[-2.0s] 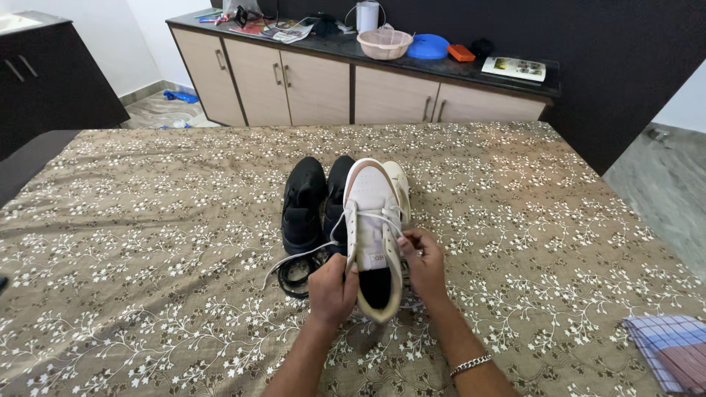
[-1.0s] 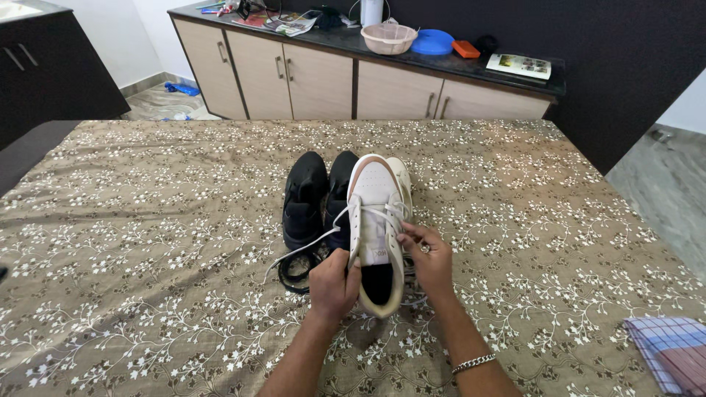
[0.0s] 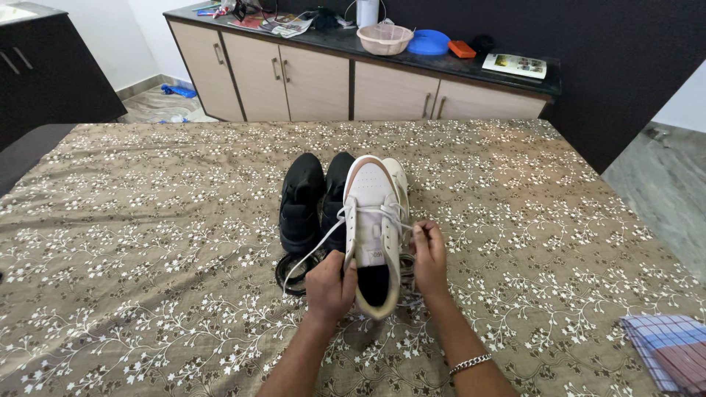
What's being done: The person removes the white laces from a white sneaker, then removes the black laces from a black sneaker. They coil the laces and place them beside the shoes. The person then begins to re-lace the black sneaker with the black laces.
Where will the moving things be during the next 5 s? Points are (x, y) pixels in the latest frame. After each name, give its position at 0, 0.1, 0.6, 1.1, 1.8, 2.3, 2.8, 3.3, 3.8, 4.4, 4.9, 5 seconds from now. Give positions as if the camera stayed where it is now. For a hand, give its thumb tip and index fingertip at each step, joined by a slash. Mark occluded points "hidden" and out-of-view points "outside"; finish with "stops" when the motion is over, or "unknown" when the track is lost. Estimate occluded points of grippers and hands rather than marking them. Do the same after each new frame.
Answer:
right hand: (415, 226)/(411, 228) (408, 232)/(406, 229) (429, 229)/(420, 229) (401, 235)/(398, 233) (399, 239)/(401, 243) (402, 234)/(400, 232) (407, 233)/(402, 236) (401, 234)/(396, 232) (427, 234)/(420, 235) (415, 236)/(408, 234) (410, 238)/(406, 236) (407, 237)/(405, 233)

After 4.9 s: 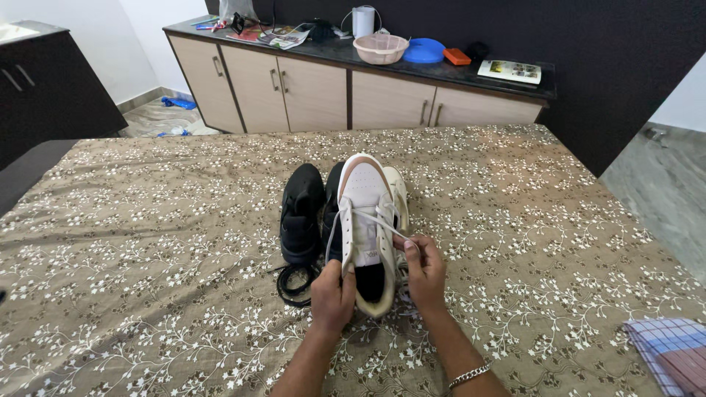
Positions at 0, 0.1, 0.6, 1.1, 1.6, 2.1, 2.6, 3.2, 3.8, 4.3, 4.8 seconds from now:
right hand: (409, 245)/(405, 243) (406, 244)/(404, 240) (403, 246)/(399, 239) (397, 248)/(399, 235) (409, 250)/(409, 254) (399, 247)/(399, 236) (396, 247)/(395, 239) (393, 249)/(398, 245) (395, 249)/(397, 239) (396, 246)/(394, 244) (400, 246)/(398, 242)

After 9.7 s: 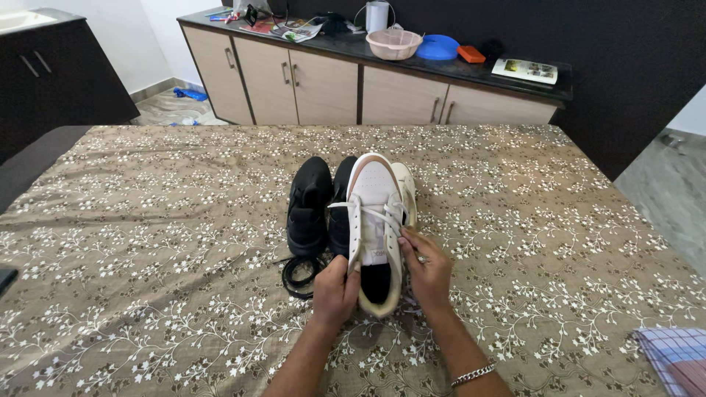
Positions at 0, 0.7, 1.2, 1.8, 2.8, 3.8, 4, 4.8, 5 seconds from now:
white shoelace: (384, 218) (391, 217) (392, 223) (394, 222) (418, 227) (400, 226) (401, 226) (394, 236) (393, 237)
right hand: (402, 242)/(404, 232) (424, 235)/(423, 230) (414, 238)/(410, 237) (410, 237)/(409, 231) (451, 234)/(442, 230) (408, 239)/(411, 236) (408, 239)/(411, 235) (399, 248)/(399, 247) (397, 249)/(398, 249)

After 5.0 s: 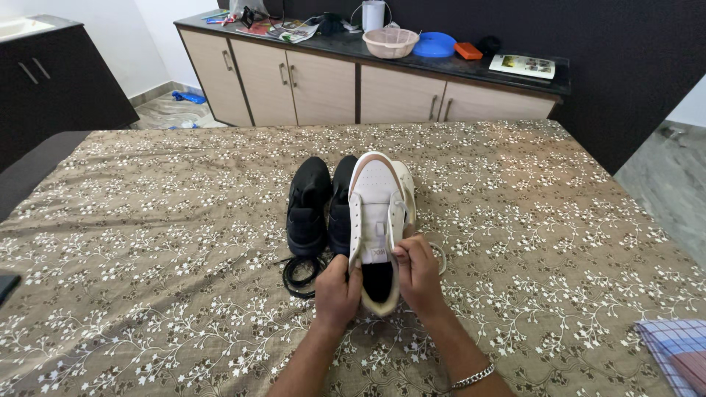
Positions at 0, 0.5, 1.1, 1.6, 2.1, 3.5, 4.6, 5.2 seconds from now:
white shoelace: (393, 236) (392, 235) (377, 244) (378, 249) (368, 253) (353, 243) (351, 239) (350, 238)
left hand: (356, 263)/(348, 275) (357, 265)/(350, 275) (362, 263)/(346, 272) (364, 265)/(367, 256) (352, 268)/(356, 261) (347, 252)/(342, 260) (351, 249)/(352, 248) (348, 246)/(351, 245)
right hand: (397, 248)/(398, 247) (391, 257)/(392, 253) (377, 275)/(379, 273) (379, 273)/(380, 272) (386, 262)/(382, 263) (383, 256)/(399, 257) stops

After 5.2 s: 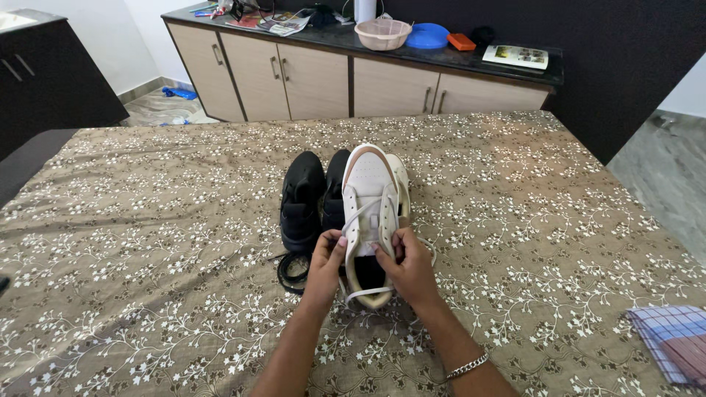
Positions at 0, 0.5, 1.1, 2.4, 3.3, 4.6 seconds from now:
white shoelace: (343, 232) (334, 235) (310, 226) (321, 245) (342, 245) (329, 255)
left hand: (342, 240)/(345, 239) (325, 238)/(333, 239) (288, 239)/(295, 231) (312, 250)/(318, 251) (341, 247)/(339, 251) (305, 234)/(316, 244)

